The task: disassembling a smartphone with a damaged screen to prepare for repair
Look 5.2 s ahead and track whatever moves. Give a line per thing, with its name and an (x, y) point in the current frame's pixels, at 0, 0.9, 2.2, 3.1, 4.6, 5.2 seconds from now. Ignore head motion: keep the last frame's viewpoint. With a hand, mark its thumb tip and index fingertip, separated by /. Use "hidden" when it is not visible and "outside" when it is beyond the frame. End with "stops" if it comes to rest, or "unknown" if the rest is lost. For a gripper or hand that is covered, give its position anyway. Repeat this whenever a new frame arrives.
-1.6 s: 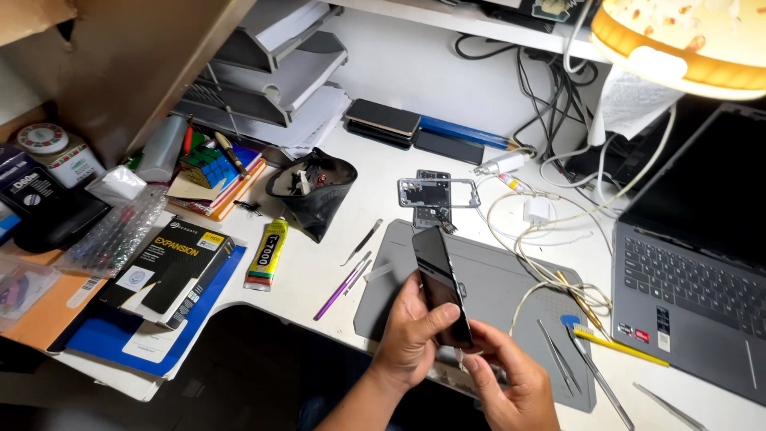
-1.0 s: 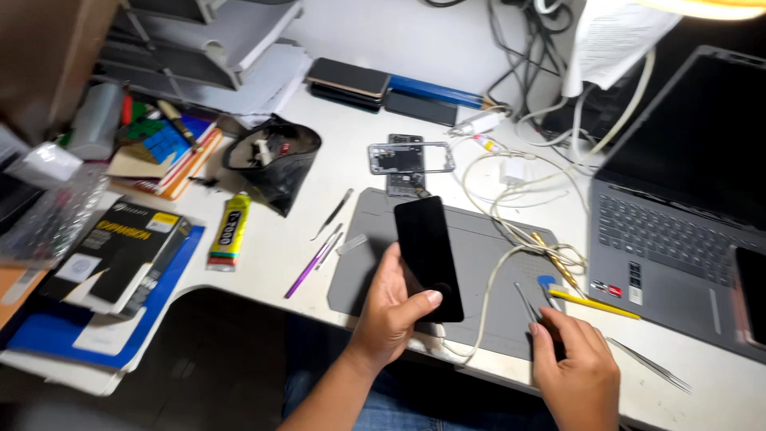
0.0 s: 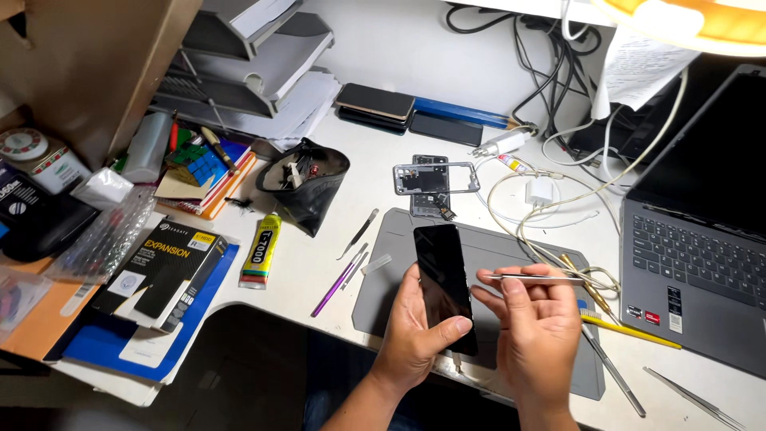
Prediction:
straight metal tweezers: (534, 278) (531, 283) (528, 286) (528, 287) (519, 296) (515, 289)
left hand: (468, 321)/(449, 262) (479, 323)/(459, 270) (477, 325)/(456, 268) (478, 326)/(457, 268) (460, 332)/(466, 283) (461, 326)/(470, 279)
right hand: (514, 281)/(527, 273) (506, 285)/(519, 276) (500, 286)/(517, 279) (500, 286)/(518, 280) (485, 292)/(505, 288) (483, 287)/(501, 282)

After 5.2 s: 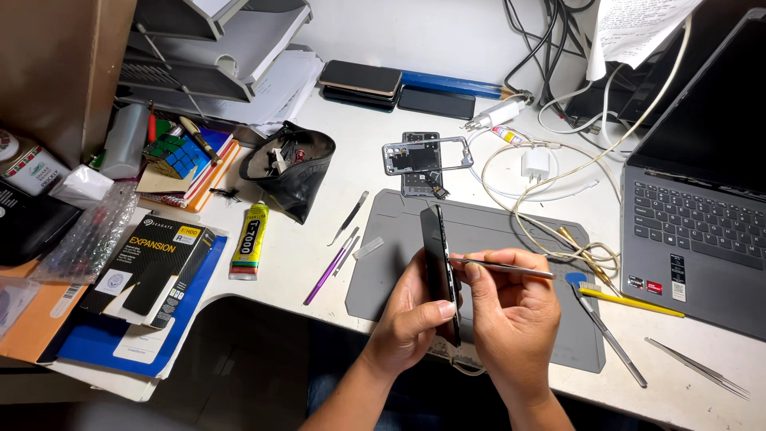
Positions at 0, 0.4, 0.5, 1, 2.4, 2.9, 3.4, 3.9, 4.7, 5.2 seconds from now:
black smartphone with back removed: (440, 273) (440, 273) (439, 273) (440, 274) (431, 263) (433, 262) (431, 260) (431, 257) (419, 263) (421, 279)
straight metal tweezers: (504, 267) (505, 268) (504, 269) (511, 271) (562, 262) (560, 268) (562, 270) (566, 281) (534, 272) (499, 271)
left hand: (449, 308)/(460, 258) (451, 308)/(458, 256) (451, 308)/(458, 256) (453, 311)/(456, 258) (439, 300)/(425, 233) (441, 301)/(424, 231) (434, 297)/(424, 227) (427, 293)/(421, 225) (437, 291)/(423, 235) (423, 296)/(432, 244)
right hand: (473, 265)/(491, 259) (473, 266)/(490, 260) (473, 266)/(489, 260) (479, 267)/(495, 261) (535, 258)/(536, 251) (523, 262)/(542, 262) (533, 261)/(537, 261) (523, 274)/(527, 267) (501, 273)/(509, 262) (473, 273)/(475, 263)

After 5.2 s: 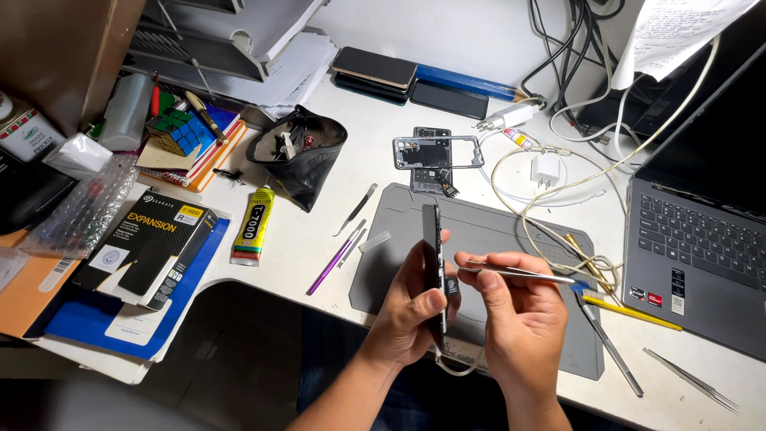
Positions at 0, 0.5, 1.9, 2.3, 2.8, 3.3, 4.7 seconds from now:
black smartphone with back removed: (434, 275) (442, 277) (445, 277) (446, 276) (450, 273) (453, 261) (455, 253)
straight metal tweezers: (517, 273) (519, 283) (521, 284) (522, 287) (540, 268) (566, 266) (562, 276)
left hand: (439, 293)/(446, 241) (449, 294)/(458, 242) (467, 298)/(464, 260) (467, 299)/(463, 259) (478, 298)/(464, 251) (418, 258)/(452, 226) (413, 258)/(443, 217)
right hand: (490, 273)/(492, 263) (487, 281)/(492, 273) (483, 276)/(489, 272) (487, 278)/(495, 276) (516, 264)/(519, 260) (548, 259)/(551, 256) (537, 269)/(543, 263)

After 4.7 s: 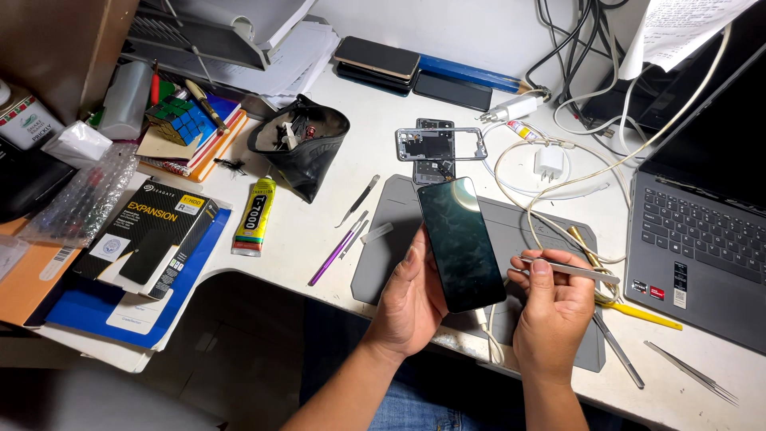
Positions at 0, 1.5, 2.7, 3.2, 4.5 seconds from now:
black smartphone with back removed: (461, 244) (431, 263) (429, 277) (448, 279) (458, 275)
straight metal tweezers: (567, 269) (580, 317) (497, 296) (518, 296) (537, 295)
left hand: (418, 249)/(448, 209) (432, 278)/(448, 226) (400, 262)/(478, 247) (444, 287)/(469, 242) (475, 296)/(474, 258)
right hand: (542, 262)/(548, 256) (540, 322)/(526, 311) (465, 289)/(474, 280) (483, 289)/(495, 284) (500, 283)/(512, 282)

